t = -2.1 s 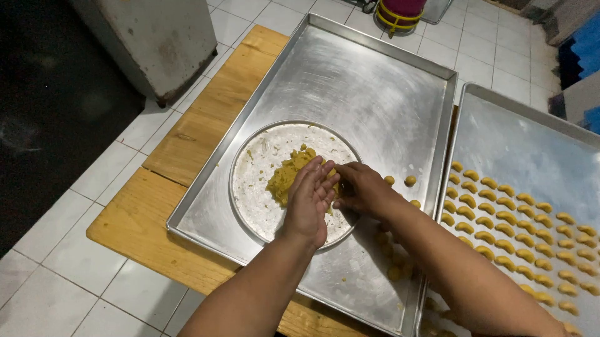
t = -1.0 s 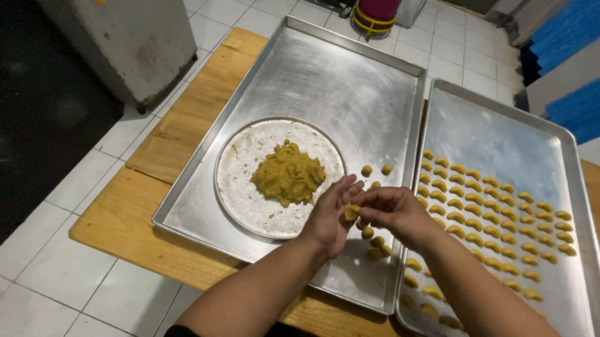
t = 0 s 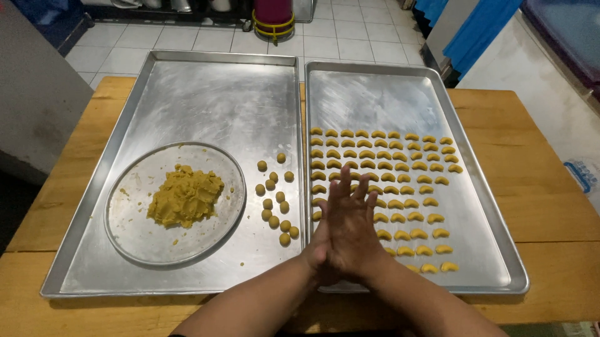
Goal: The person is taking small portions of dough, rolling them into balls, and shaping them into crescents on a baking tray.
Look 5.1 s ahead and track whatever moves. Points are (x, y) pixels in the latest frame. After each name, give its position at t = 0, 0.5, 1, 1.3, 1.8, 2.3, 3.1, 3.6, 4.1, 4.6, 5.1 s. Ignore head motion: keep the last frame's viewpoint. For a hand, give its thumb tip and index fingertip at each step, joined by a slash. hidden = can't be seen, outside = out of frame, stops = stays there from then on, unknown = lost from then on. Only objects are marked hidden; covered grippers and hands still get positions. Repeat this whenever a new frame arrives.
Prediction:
left hand: (311, 194)/(365, 198) (302, 232)/(311, 196) (290, 188)/(344, 188) (304, 192)/(360, 194) (299, 188)/(344, 181) (287, 188)/(330, 189) (277, 186)/(325, 194) (151, 163)/(185, 147) (136, 169)/(151, 157) (144, 169)/(161, 160) (149, 169)/(166, 159)
right hand: (314, 247)/(334, 188) (294, 293)/(294, 211) (303, 288)/(303, 217) (305, 256)/(321, 186) (312, 249)/(304, 187) (308, 266)/(310, 204) (337, 246)/(306, 228) (274, 242)/(275, 234) (209, 199)/(209, 182) (217, 195)/(223, 192) (212, 187)/(210, 188)

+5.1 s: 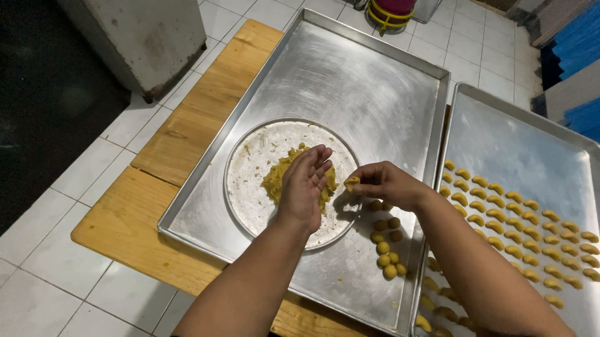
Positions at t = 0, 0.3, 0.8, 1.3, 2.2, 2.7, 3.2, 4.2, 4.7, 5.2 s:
small yellow dough ball: (352, 183) (346, 216) (369, 239) hidden hidden hidden hidden (394, 289) stops
left hand: (312, 153)/(323, 146) (346, 175)/(362, 176) (347, 184)/(397, 194) (454, 244)/(503, 230) (455, 243)/(508, 263) (454, 242)/(498, 264) (450, 239)/(501, 260) (344, 165)/(361, 154) (292, 151)/(306, 141) (301, 154)/(316, 148)
right hand: (350, 191)/(345, 190) (352, 213)/(341, 209) (383, 233)/(399, 202) (450, 302)/(455, 218) outside/(497, 263) outside/(491, 303) outside/(478, 285) (416, 284)/(414, 271) (336, 196)/(330, 174) (335, 199)/(339, 197)

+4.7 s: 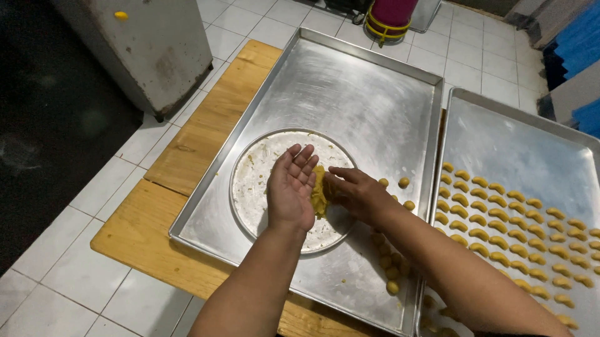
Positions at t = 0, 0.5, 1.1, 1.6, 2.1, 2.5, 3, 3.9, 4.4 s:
small yellow dough ball: hidden hidden (341, 205) hidden hidden hidden (441, 294) (427, 286) (432, 287)
left hand: (286, 155)/(299, 145) (294, 157)/(309, 151) (335, 172)/(348, 169) (355, 288)/(341, 192) (415, 217)/(472, 237) (415, 236)/(476, 250) (434, 238)/(500, 253) (415, 228)/(484, 248) (401, 216)/(433, 218)
right hand: (332, 198)/(325, 177) (333, 202)/(338, 199) (346, 209)/(341, 200) (375, 246)/(376, 181) outside/(464, 273) outside/(460, 280) (450, 309)/(496, 245) (498, 273)/(495, 228) (459, 302)/(453, 291)

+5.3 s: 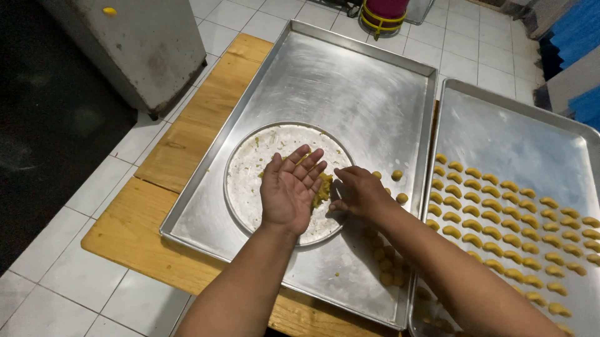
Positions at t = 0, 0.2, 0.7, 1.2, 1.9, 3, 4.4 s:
left hand: (276, 154)/(308, 146) (284, 156)/(311, 152) (289, 158)/(312, 155) (306, 165)/(322, 159) (297, 197)/(342, 181) (409, 231)/(479, 249) (410, 225)/(471, 245)
right hand: (329, 207)/(334, 174) (321, 201)/(324, 181) (323, 194)/(332, 192) (345, 184)/(339, 200) (331, 240)/(318, 167) (423, 285)/(469, 234) (435, 292)/(474, 217)

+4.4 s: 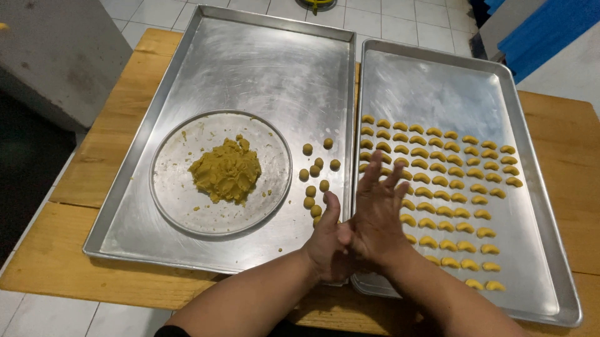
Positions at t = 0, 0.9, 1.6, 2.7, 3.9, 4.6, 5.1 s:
small yellow dough ball: hidden (353, 203) (340, 200) stops
left hand: (322, 188)/(384, 195) (253, 158)/(301, 144) (170, 140)/(193, 131) (199, 144)/(218, 136) (301, 184)/(370, 180) (351, 199)/(392, 211) (324, 188)/(390, 200)
right hand: (341, 244)/(369, 167) (340, 208)/(344, 194) (266, 204)/(261, 202) (264, 159)/(264, 160) (330, 252)/(340, 178) (327, 292)/(339, 226) (348, 275)/(365, 197)

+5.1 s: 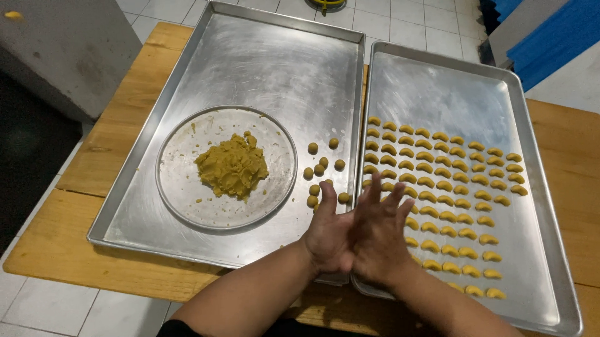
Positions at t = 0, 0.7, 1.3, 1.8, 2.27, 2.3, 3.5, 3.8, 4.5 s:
small yellow dough ball: hidden hidden (359, 234) (353, 224) (339, 184) (339, 184) (339, 184) (339, 184) hidden
small yellow dough piece: hidden hidden hidden hidden hidden hidden (260, 162) (267, 158) (307, 225)
left hand: (322, 182)/(389, 196) (327, 186)/(387, 198) (317, 180)/(381, 190) (304, 162)/(333, 172) (199, 133)/(226, 121) (195, 133)/(221, 119) (192, 134)/(212, 125) (208, 136)/(228, 126) (277, 168)/(334, 175)
right hand: (343, 269)/(362, 192) (317, 282)/(334, 204) (373, 221)/(357, 178) (348, 228)/(344, 218) (325, 176)/(332, 165) (317, 178)/(323, 166) (265, 165)/(263, 162) (275, 160)/(265, 157) (319, 206)/(324, 171)

